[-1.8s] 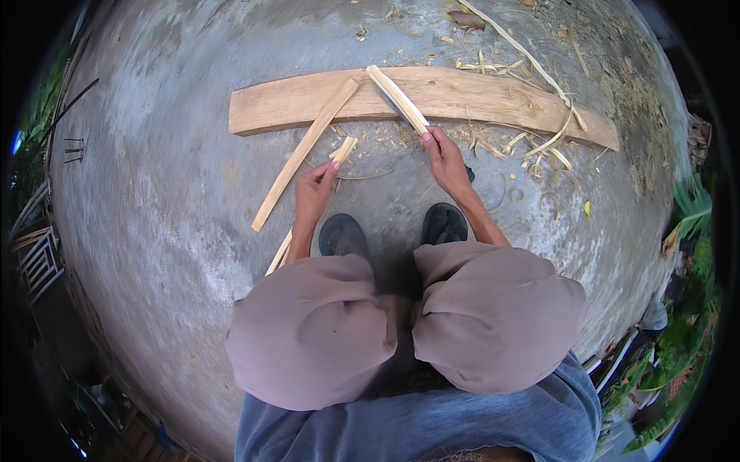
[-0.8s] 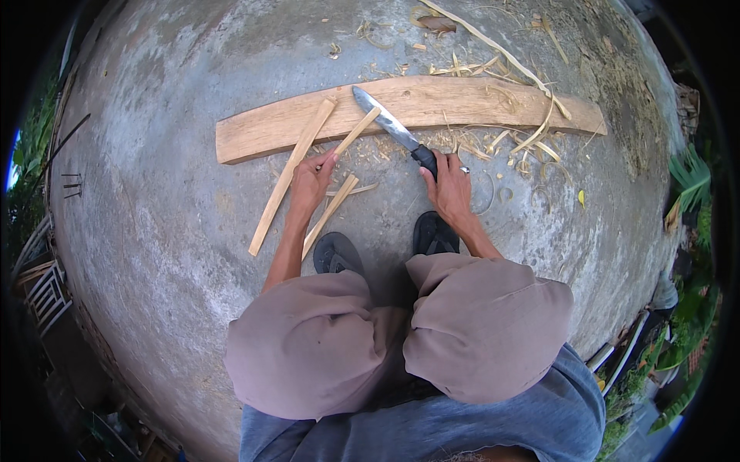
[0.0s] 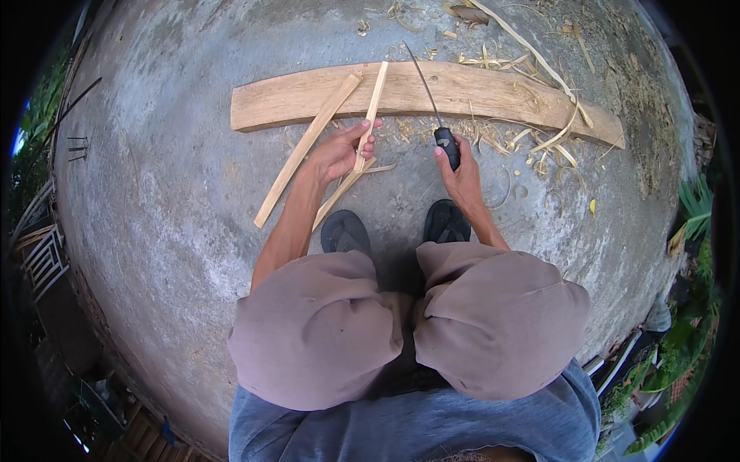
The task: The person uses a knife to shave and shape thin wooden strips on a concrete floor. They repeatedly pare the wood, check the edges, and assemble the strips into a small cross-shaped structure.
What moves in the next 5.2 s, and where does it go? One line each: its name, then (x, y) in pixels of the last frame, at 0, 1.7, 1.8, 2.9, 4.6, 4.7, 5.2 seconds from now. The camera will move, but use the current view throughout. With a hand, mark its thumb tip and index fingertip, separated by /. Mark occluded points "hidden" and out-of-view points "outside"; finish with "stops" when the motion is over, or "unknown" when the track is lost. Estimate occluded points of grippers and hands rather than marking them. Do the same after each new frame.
knife with black handle: (438, 118) (433, 100) (435, 99) (436, 120) (449, 73) (412, 102) (421, 106)
short wooden strip: (372, 113) (367, 70) (369, 69) (383, 129) (392, 117) (379, 118) (386, 116)
short wooden strip: (372, 113) (367, 70) (369, 69) (383, 129) (392, 117) (379, 118) (386, 116)
left hand: (367, 123)/(381, 126) (381, 91)/(379, 86) (383, 91)/(381, 86) (370, 155)/(364, 158) (368, 131)/(363, 137) (367, 129)/(362, 134) (372, 130)/(368, 134)
right hand: (438, 149)/(450, 138) (441, 142)/(445, 109) (442, 142)/(447, 109) (439, 149)/(445, 135) (430, 125)/(443, 115) (424, 131)/(440, 126) (428, 134)/(448, 132)

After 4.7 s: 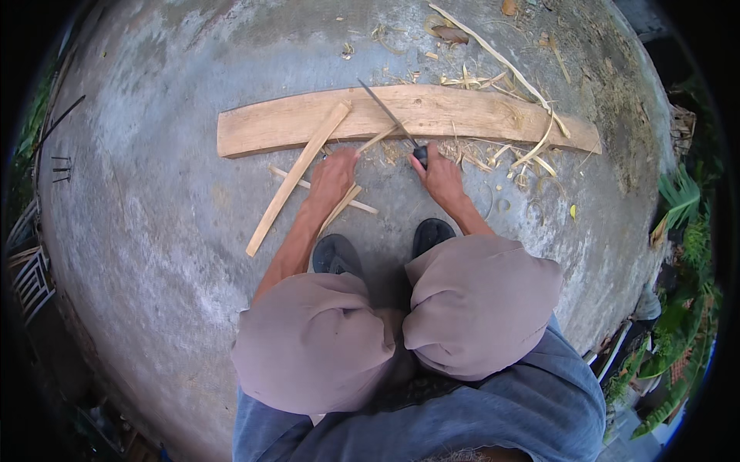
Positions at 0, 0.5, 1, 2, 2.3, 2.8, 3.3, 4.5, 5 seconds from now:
right hand: (412, 155)/(426, 149) (415, 158)/(434, 154) (412, 157)/(428, 155) (414, 149)/(421, 165) (417, 152)/(431, 166) (412, 147)/(424, 153) (411, 148)/(421, 160) stops

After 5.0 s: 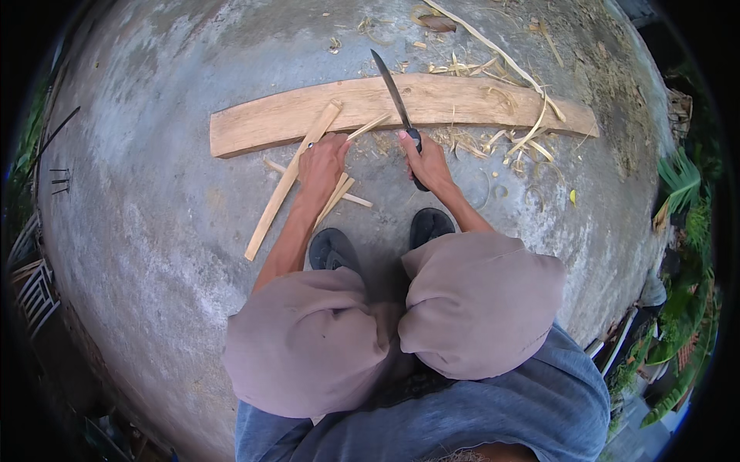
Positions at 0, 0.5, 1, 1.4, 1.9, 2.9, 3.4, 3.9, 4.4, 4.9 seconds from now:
knife with black handle: (404, 115) (392, 109) (399, 102) (404, 107) (403, 118) (397, 111) (406, 102) (411, 113) (420, 117) (420, 117)
short wooden strip: (358, 132) (352, 133) (357, 132) (363, 133) (360, 133) (359, 133) (359, 133) (358, 137) (378, 143) (304, 149)
short wooden strip: (358, 133) (352, 134) (357, 134) (363, 134) (360, 134) (359, 134) (359, 134) (358, 137) (378, 143) (304, 149)
left hand: (349, 144)/(345, 141) (341, 146)/(338, 144) (344, 146)/(340, 145) (351, 144)/(348, 140) (347, 147)/(343, 136) (349, 145)/(345, 140) (348, 147)/(345, 142) (355, 150)/(359, 153) (372, 155)/(376, 158) (296, 144)/(308, 141)
right hand: (400, 135)/(408, 149) (392, 132)/(405, 140) (395, 132)/(406, 140) (401, 134)/(411, 144) (398, 136)/(406, 155) (396, 136)/(410, 144) (401, 129)/(408, 143) (410, 135)/(424, 144) (401, 118)/(401, 126) (461, 137)/(450, 141)

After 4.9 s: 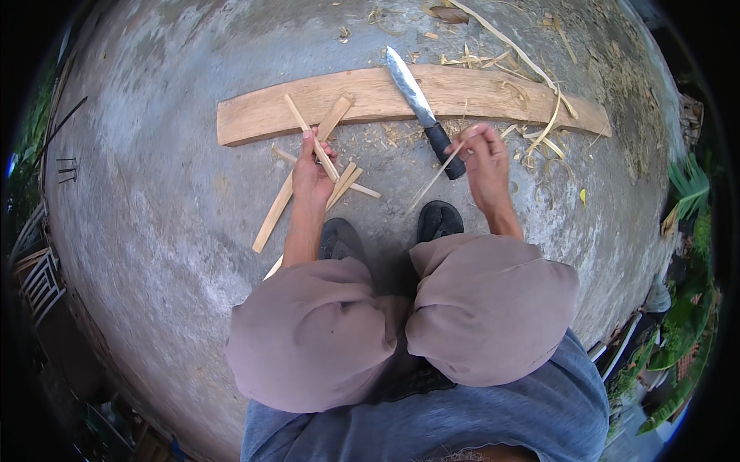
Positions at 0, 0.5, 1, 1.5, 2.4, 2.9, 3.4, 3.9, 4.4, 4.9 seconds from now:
knife with black handle: (427, 115) (427, 115) (427, 115) (439, 107) (415, 120) (419, 124) (421, 138) (415, 121) (427, 129) (427, 125)
short wooden strip: (312, 139) (342, 120) (352, 111) (377, 100) (373, 102) (369, 107) (364, 112) (368, 136) (380, 118) (404, 106)
short wooden strip: (312, 139) (337, 122) (346, 114) (354, 108) (349, 111) (347, 113) (345, 115) (348, 137) (370, 121) (374, 122)
left hand: (304, 133)/(317, 130) (332, 123)/(343, 117) (294, 94)/(297, 90) (320, 106)/(320, 93) (312, 109)/(311, 98) (308, 110)/(305, 99) (299, 106)/(298, 96) (306, 102)/(315, 100) (375, 144)/(383, 144) (371, 136)/(381, 149)
right hand: (473, 131)/(461, 134) (361, 166)/(359, 161) (399, 137)/(403, 120) (408, 149)/(420, 125) (389, 163)/(390, 145) (390, 167)/(393, 148) (400, 173)/(402, 157) (378, 168)/(386, 152) (389, 164)/(398, 156) (409, 162)/(422, 146)

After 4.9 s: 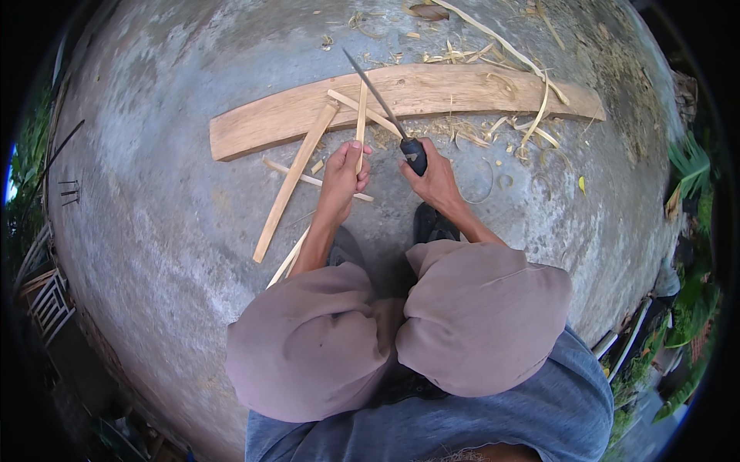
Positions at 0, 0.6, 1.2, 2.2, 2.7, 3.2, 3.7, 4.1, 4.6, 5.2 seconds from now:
knife with black handle: (398, 126) (378, 124) (448, 91) (419, 91) (368, 125) (389, 131) (396, 116) (382, 120) (391, 137) (439, 144)
short wooden strip: (368, 113) (368, 113) (368, 113) (368, 113) (368, 113) (368, 113) (369, 127) (358, 126) (320, 154) (252, 200)
short wooden strip: (361, 127) (373, 104) (362, 101) (350, 97) (346, 109) (343, 107) (324, 187) (333, 183) (321, 177) (256, 207)
left hand: (359, 141)/(370, 153) (363, 138)/(372, 153) (351, 145)/(363, 154) (327, 88)/(331, 95) (337, 109)/(339, 114) (331, 108)/(335, 111) (314, 143)/(318, 152) (333, 138)/(334, 142) (303, 137)/(315, 141) (268, 200)/(264, 203)
right hand: (400, 164)/(413, 146) (410, 145)/(418, 132) (438, 117)/(449, 119) (403, 117)/(417, 118) (375, 147)/(383, 159) (400, 151)/(406, 168) (402, 148)/(417, 135) (392, 154)/(405, 141) (385, 176)/(403, 168) (433, 170)/(438, 175)

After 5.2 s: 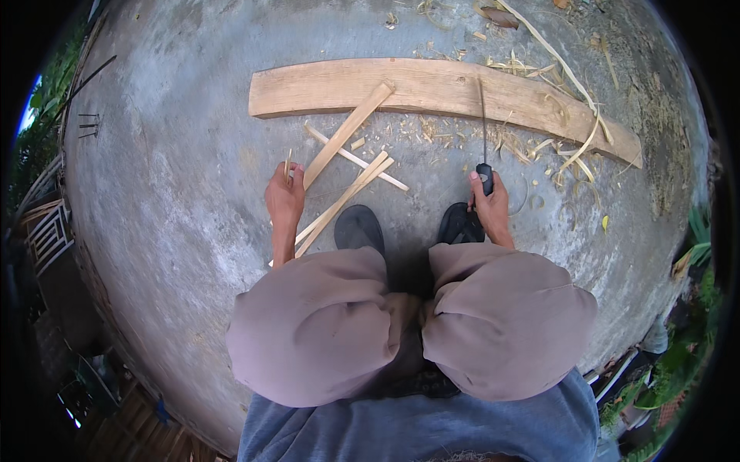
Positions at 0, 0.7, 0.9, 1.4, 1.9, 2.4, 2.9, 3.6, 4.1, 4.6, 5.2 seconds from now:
knife with black handle: (484, 150) (492, 135) stops
short wooden strip: (289, 165) (322, 170) (316, 145) (333, 141) (336, 147) (342, 153) (342, 150) (354, 132) (384, 183) (402, 203) (399, 177)
short wooden strip: (287, 171) (325, 172) (316, 145) (336, 147) (341, 154) (347, 157) (345, 153) (351, 133) (362, 182) (382, 202) (384, 178)
pair of long wooden strips: (333, 209) (342, 187) (346, 151) (372, 142) (378, 143) (375, 139) (377, 140) (457, 145) (439, 167) (448, 157) (416, 128)
left hand: (300, 166)/(295, 169) (348, 174)/(340, 175) (347, 118)/(342, 124) (347, 104)/(343, 104) (353, 113)/(343, 110) (350, 113)/(348, 114) (333, 105)/(351, 106) (364, 126)/(364, 128) (377, 188)/(375, 179) (393, 204)/(399, 192) (401, 176)/(401, 185)
right hand: (473, 174)/(475, 180) (446, 162)/(452, 151) (386, 170)/(379, 166) (388, 160)/(382, 165) (399, 161)/(401, 160) (394, 163)/(393, 150) (392, 161)/(390, 147) (466, 157)/(463, 150) (438, 177)/(445, 166) (456, 157)/(453, 142) (412, 136)/(429, 117)

